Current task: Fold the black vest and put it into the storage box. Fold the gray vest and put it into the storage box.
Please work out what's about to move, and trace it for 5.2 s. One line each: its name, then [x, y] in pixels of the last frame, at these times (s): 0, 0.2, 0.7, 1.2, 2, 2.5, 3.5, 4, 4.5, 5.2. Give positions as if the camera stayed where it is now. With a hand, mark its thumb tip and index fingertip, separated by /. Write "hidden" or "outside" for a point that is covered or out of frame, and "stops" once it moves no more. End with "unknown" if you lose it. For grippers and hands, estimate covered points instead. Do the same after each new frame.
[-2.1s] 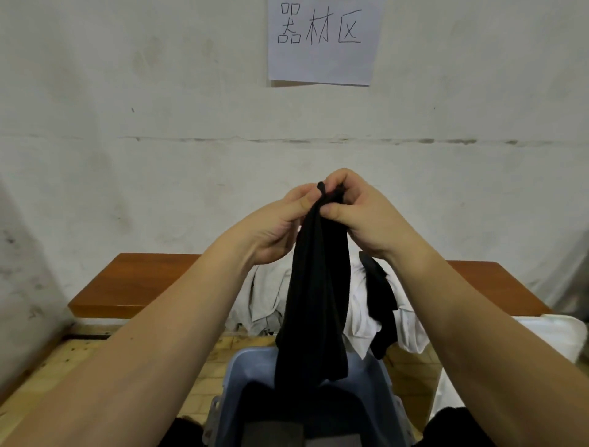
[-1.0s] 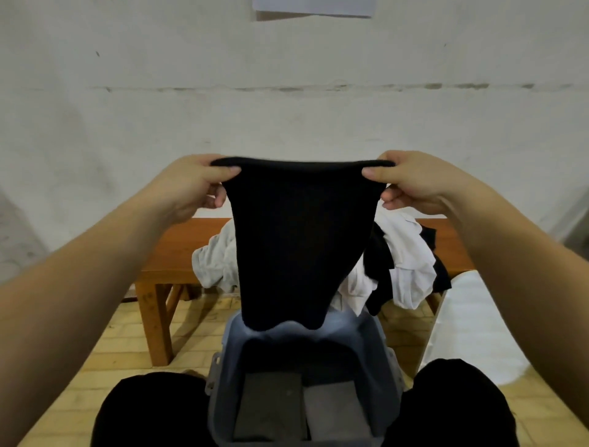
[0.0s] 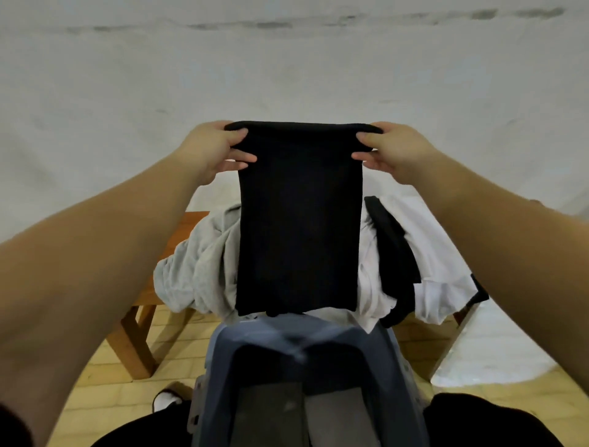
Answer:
black vest: [299, 217] [297, 236] [295, 273] [297, 276] [293, 307] [318, 385] [332, 404] [332, 422] [329, 418] [329, 418]
gray vest: [221, 260] [221, 260] [221, 260] [221, 260] [221, 260] [221, 260] [221, 260] [221, 260] [221, 260] [235, 257]
left hand: [246, 132]/[248, 132] [251, 168]/[255, 168] [236, 313]/[250, 302] [259, 300]/[251, 304] [244, 311]/[251, 299] [265, 364]/[268, 360] [304, 422]/[300, 431] outside [295, 406]/[293, 415] [243, 310]/[228, 279]
right hand: [358, 135]/[354, 135] [353, 175]/[349, 172] [359, 309]/[345, 301] [346, 321]/[349, 321] [351, 317]/[342, 316] [384, 377]/[363, 352] [371, 415]/[366, 414] [370, 441]/outside [341, 406]/[345, 419] [251, 299]/[246, 273]

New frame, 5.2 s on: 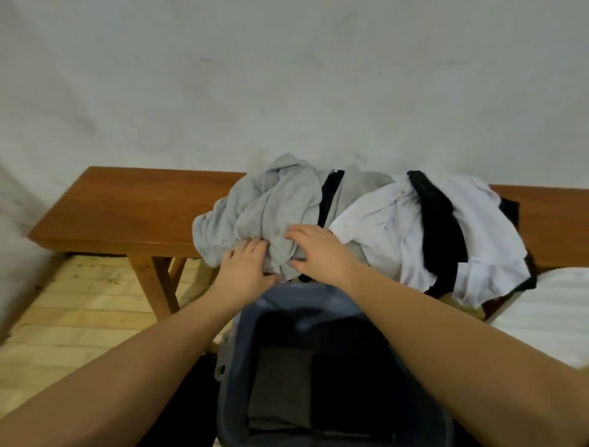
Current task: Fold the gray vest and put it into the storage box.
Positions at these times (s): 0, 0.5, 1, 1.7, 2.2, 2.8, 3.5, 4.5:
gray vest: [281, 217] [278, 219] [271, 216] [309, 224] [309, 297] [386, 341] [464, 261] [372, 331]
left hand: [281, 272]/[268, 241] [265, 254]/[271, 249] [248, 104]/[257, 133] outside outside/[115, 44] [301, 123]/[276, 120] [380, 251]/[372, 239] outside
right hand: [290, 261]/[286, 236] [291, 245]/[287, 241] [307, 99]/[297, 104] [426, 104]/[438, 113] [451, 251]/[460, 250] outside outside outside

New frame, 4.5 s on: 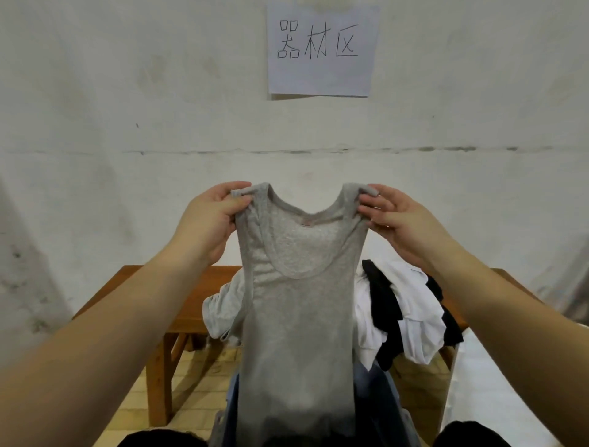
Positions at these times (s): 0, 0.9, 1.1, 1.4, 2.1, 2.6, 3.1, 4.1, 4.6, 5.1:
gray vest: [299, 309] [317, 311] [308, 328] [285, 332] [285, 343] [302, 347] [308, 344] [297, 349] [300, 340] [298, 345]
left hand: [247, 197]/[251, 185] [302, 211]/[307, 207] [302, 223]/[307, 219] [285, 216]/[293, 212] [233, 199]/[236, 195] [289, 216]/[297, 213] [295, 314]/[293, 311] [216, 272]/[221, 272] [193, 276]/[192, 276] [205, 289]/[203, 274]
right hand: [372, 218]/[366, 190] [319, 196]/[332, 195] [312, 212]/[322, 213] [317, 339]/[296, 324] [336, 302]/[329, 302] [289, 305]/[285, 308] [333, 262]/[319, 261] [400, 281]/[395, 283] [401, 284]/[397, 283] [400, 285]/[394, 274]

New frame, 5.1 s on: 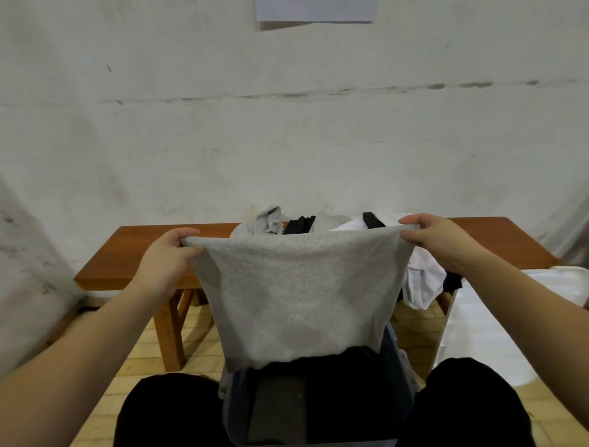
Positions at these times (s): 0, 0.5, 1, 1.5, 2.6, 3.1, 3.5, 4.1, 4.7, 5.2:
gray vest: [299, 295] [299, 273] [296, 253] [293, 247] [309, 237] [296, 250] [293, 225] [292, 218] [294, 255] [291, 257]
left hand: [200, 243]/[197, 229] [192, 221]/[192, 233] [177, 134]/[184, 141] [322, 141]/[321, 144] [250, 215]/[248, 221] [243, 176]/[251, 180] [246, 171]/[249, 175] [269, 176]/[270, 177] [262, 289]/[263, 283] [270, 276]/[268, 278]
right hand: [403, 233]/[398, 222] [413, 216]/[408, 225] [404, 138]/[407, 139] [302, 156]/[306, 144] [333, 186]/[344, 177] [343, 197]/[351, 203] [340, 171]/[335, 171] [325, 179]/[322, 180] [331, 294]/[322, 282] [322, 276]/[327, 281]

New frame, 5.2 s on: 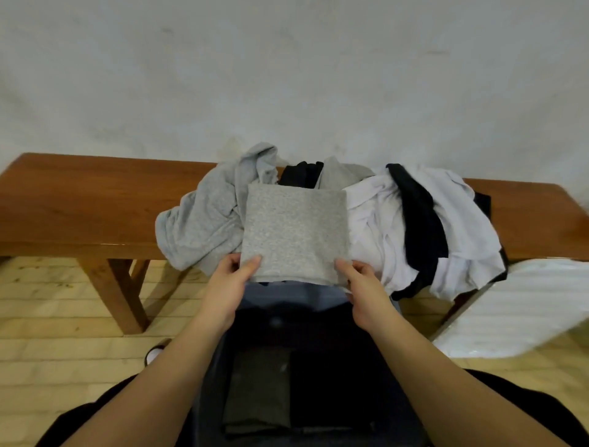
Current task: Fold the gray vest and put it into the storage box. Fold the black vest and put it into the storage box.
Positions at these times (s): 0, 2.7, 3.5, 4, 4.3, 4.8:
gray vest: [295, 234] [326, 377] [329, 367] stops
black vest: [421, 226] [421, 226] [421, 226] [436, 225] [398, 185] [333, 188]
white garment: [463, 229] [463, 229] [463, 229] [518, 212] [533, 218] hidden
left hand: [259, 257]/[256, 257] [299, 387]/[293, 392] [425, 260]/[418, 241] [418, 220]/[415, 225] [357, 135]/[363, 134] [309, 163]/[308, 166]
right hand: [334, 259]/[340, 264] [351, 380]/[352, 387] [435, 249]/[442, 226] [449, 229]/[456, 224] [496, 195]/[493, 201] [400, 197]/[391, 193]

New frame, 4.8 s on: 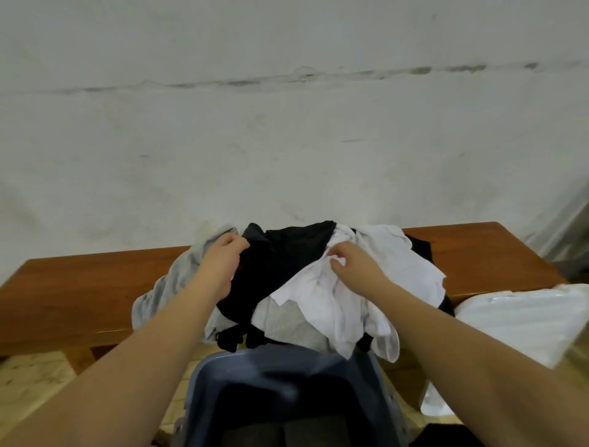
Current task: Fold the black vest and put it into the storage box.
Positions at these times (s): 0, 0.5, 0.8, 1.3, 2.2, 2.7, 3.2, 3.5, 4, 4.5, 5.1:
black vest: [271, 260] [254, 274] [217, 294] [226, 277] [225, 342] [270, 351] [310, 325] [315, 342] [329, 348] [315, 346] [330, 325]
left hand: [248, 243]/[247, 246] [220, 282]/[223, 273] [214, 224]/[202, 226] [122, 155]/[125, 162] [77, 217]/[97, 218] [201, 253]/[202, 235] [196, 289]/[203, 277] [115, 191]/[106, 176] [328, 315]/[331, 325] [284, 312]/[268, 270] [217, 262]/[232, 260]
right hand: [334, 259]/[328, 255] [263, 254]/[255, 252] [255, 187]/[243, 187] [319, 161]/[308, 170] [335, 230]/[321, 243] [254, 82]/[242, 94] [340, 103]/[329, 114] [365, 137]/[362, 146] [353, 73]/[338, 31] [351, 106]/[342, 16] [404, 67]/[396, 48]

